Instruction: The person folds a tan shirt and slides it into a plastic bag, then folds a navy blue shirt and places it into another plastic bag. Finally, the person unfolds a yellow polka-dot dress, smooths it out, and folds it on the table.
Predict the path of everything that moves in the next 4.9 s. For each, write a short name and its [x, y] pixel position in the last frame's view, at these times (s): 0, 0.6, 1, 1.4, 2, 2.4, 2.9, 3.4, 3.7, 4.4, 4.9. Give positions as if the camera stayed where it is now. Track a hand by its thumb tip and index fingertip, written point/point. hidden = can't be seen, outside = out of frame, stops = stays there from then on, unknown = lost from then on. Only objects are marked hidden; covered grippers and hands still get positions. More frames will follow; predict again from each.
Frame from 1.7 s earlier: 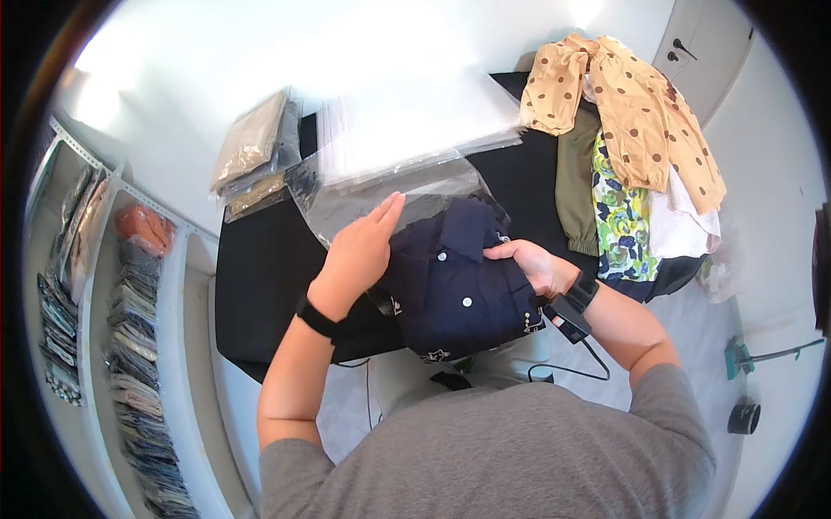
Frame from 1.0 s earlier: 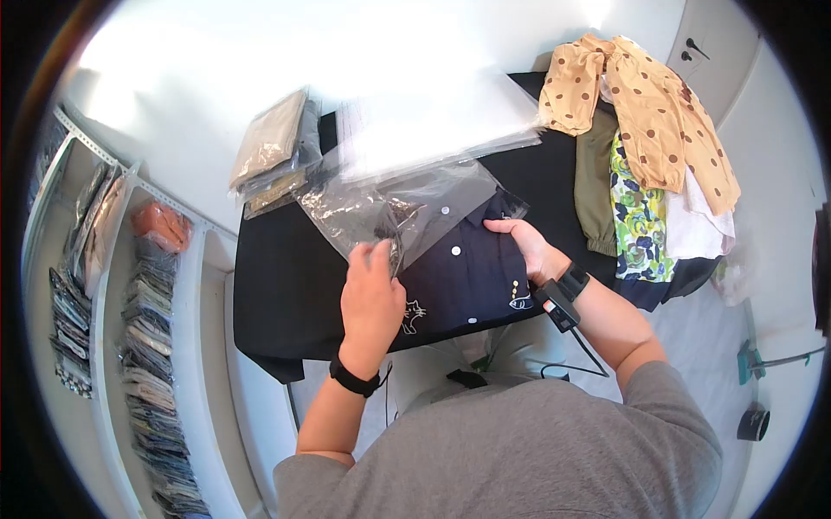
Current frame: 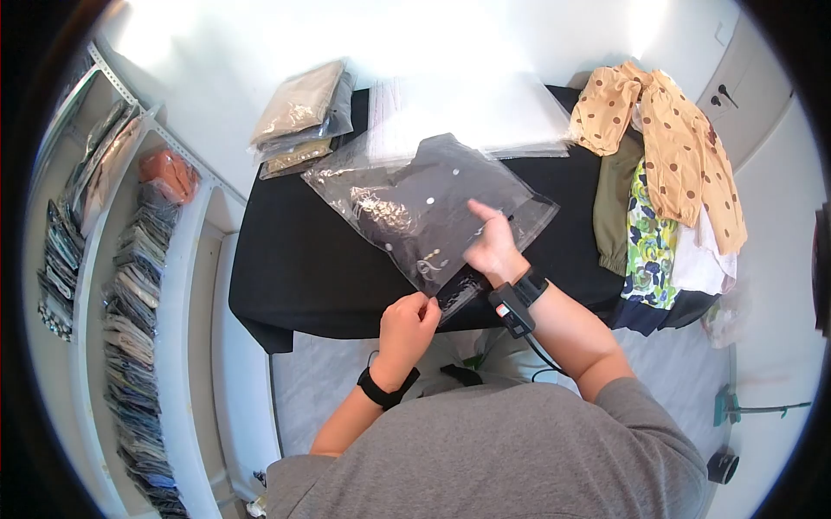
navy blue shirt: [431, 214] [373, 191] [362, 196] [354, 195] [364, 205] [366, 204] [389, 221] [392, 221] [441, 230] [484, 239] [476, 235]
clear plastic bag: [428, 218] [389, 213] [379, 224] [379, 230] [384, 256] [392, 253] [405, 265] [405, 269] [452, 276] [480, 243] [482, 236]
left hand: [434, 301]/[424, 312] [412, 326]/[407, 333] [396, 338]/[388, 345] [386, 344]/[377, 352] [303, 332]/[309, 336] [337, 268]/[325, 285] [331, 289]/[321, 282] [335, 315]/[338, 292] [381, 320]/[388, 306] [388, 291]/[396, 305] [390, 262]/[393, 286]
right hand: [472, 199]/[450, 197] [390, 188]/[375, 185] [373, 199]/[362, 200] [395, 185]/[396, 183] [513, 271]/[511, 279] [434, 204]/[454, 209] [486, 236]/[490, 233] [492, 273]/[474, 261] [546, 271]/[535, 264] [576, 278]/[569, 289] [568, 257]/[563, 267]

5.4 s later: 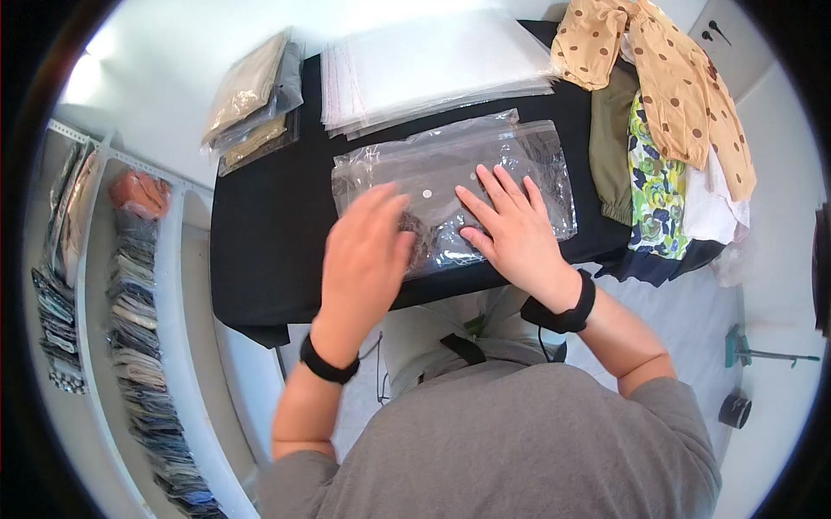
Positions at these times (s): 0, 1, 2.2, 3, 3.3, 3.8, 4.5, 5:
navy blue shirt: [444, 195] [437, 186] [432, 169] [419, 167] [418, 169] [432, 191] [441, 193] [387, 175]
clear plastic bag: [454, 195] [440, 192] [436, 179] [425, 177] [424, 178] [434, 190] [440, 188] [391, 174]
right hand: [469, 232]/[465, 190] [481, 224]/[460, 194] [483, 206]/[456, 177] [483, 200]/[450, 170] [484, 200]/[449, 170] [546, 224]/[516, 192] [548, 220]/[532, 185] [504, 122]/[507, 141]

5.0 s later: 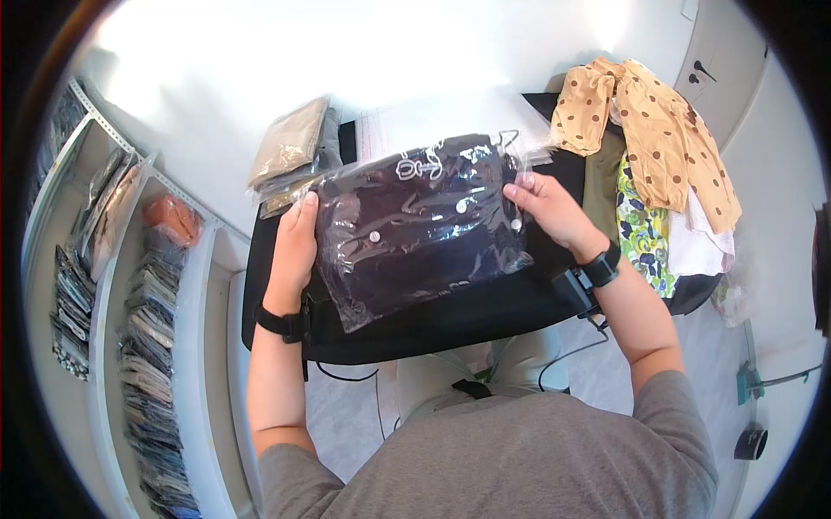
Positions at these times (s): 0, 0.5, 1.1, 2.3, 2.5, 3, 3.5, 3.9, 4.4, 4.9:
navy blue shirt: [418, 227] [445, 254] [450, 257] [450, 257] [449, 255] [452, 252] [426, 238] [264, 116] [290, 131] [287, 130]
clear plastic bag: [421, 227] [447, 254] [452, 257] [452, 257] [451, 255] [452, 252] [426, 238] [264, 114] [290, 131] [287, 130]
left hand: [309, 193]/[331, 199] [374, 254]/[373, 270] [378, 259]/[377, 269] [383, 262]/[377, 274] [381, 261]/[376, 275] [375, 246]/[390, 255] [367, 225]/[376, 221] [229, 135]/[237, 132] [269, 148]/[275, 151] [309, 186]/[311, 183]
right hand: [504, 190]/[507, 204] [514, 218]/[519, 228] [516, 227]/[522, 241] [513, 204]/[530, 225] [513, 222]/[523, 231] [525, 234]/[521, 236] [525, 249]/[517, 245] [533, 244]/[525, 246] [535, 241]/[526, 244] [536, 236]/[525, 240]

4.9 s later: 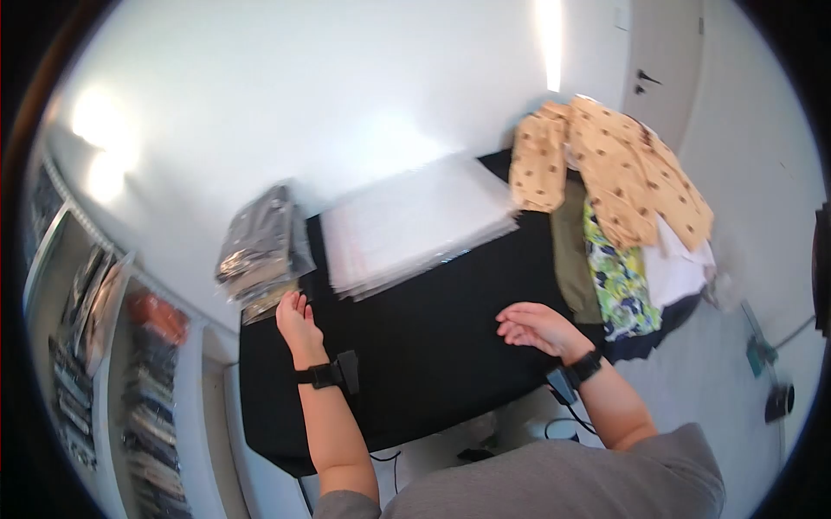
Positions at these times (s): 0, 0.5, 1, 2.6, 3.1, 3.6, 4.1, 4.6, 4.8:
yellow polka-dot dress: [615, 169] [615, 169] [609, 166] hidden [498, 413] [556, 309] [458, 250] [457, 290] [462, 296]
left hand: [285, 294]/[287, 290] [317, 302]/[321, 298] [328, 296]/[331, 292] unknown
right hand: [512, 313]/[502, 318] [537, 200]/[534, 198] [548, 169]/[543, 169] unknown

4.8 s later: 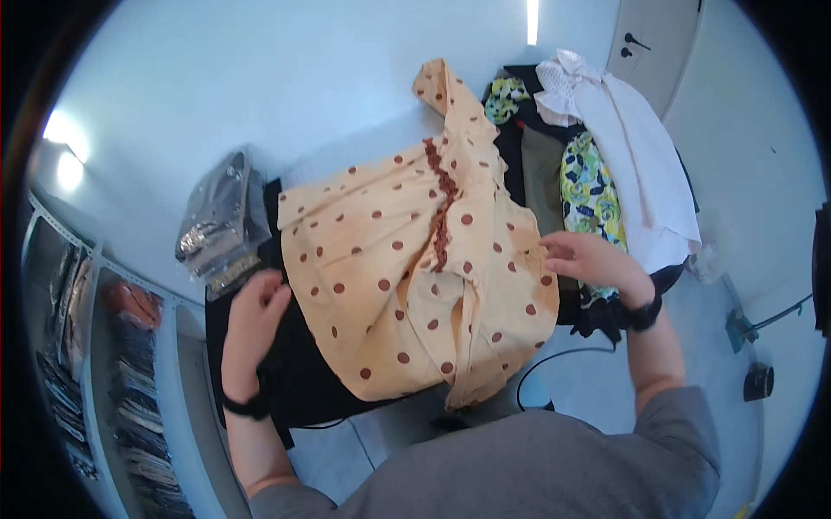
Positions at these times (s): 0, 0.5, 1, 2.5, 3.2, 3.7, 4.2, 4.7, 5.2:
yellow polka-dot dress: [422, 259] [416, 274] [421, 268] [389, 293] [387, 291] [407, 292] [394, 293] [376, 279] [370, 292]
left hand: [286, 290]/[278, 278] [360, 380]/[346, 383] [301, 344]/[304, 345] [334, 441]/[335, 437] [329, 438]/[331, 436] [328, 439]/[331, 442] [331, 442]/[335, 440] [316, 432]/[321, 426] [308, 423]/[307, 415]
right hand: [545, 268]/[538, 247] [541, 281]/[555, 279] [618, 229]/[613, 236] [347, 154]/[350, 153] [369, 153]/[379, 149] [438, 167]/[444, 158] [353, 179]/[348, 172] [336, 139]/[334, 125] [289, 247]/[273, 243]

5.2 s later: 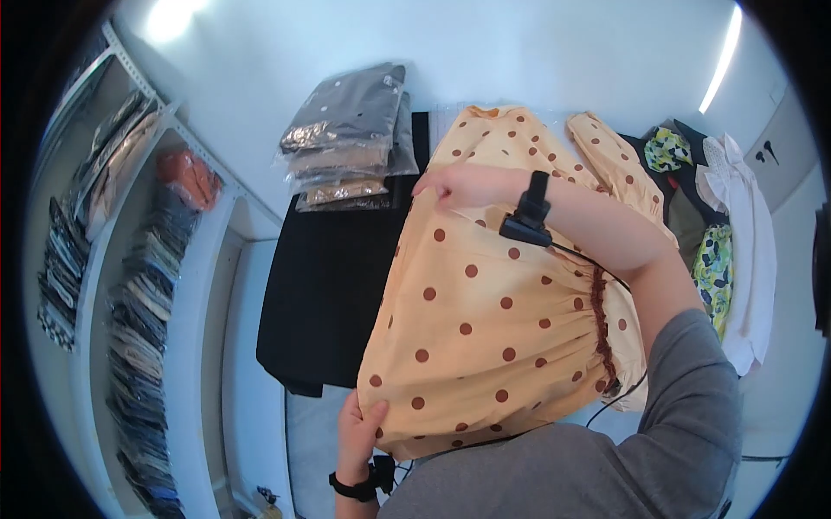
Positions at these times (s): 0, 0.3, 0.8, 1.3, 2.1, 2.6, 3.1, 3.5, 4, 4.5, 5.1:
yellow polka-dot dress: [513, 285] [510, 297] [505, 307] [548, 319] [537, 354] [523, 321] [528, 323] [551, 335] [554, 302] [535, 309] [555, 303]
left hand: [384, 402]/[381, 390] [382, 409]/[374, 385] [372, 408]/[365, 393] [407, 442]/[407, 425] [378, 472]/[355, 432] [389, 415]/[382, 400] [396, 416]/[412, 407] [377, 421]/[384, 413] [370, 346]/[376, 361] [369, 377]/[366, 383] [407, 419]/[424, 385]
right hand: [444, 196]/[422, 182] [432, 221]/[407, 213] [425, 247]/[398, 235] [690, 358]/[689, 345] [601, 394]/[594, 390] [599, 393]/[590, 388] [604, 394]/[594, 388] [606, 391]/[603, 380] [605, 357]/[607, 356] [602, 344]/[605, 348] [604, 351]/[609, 349]

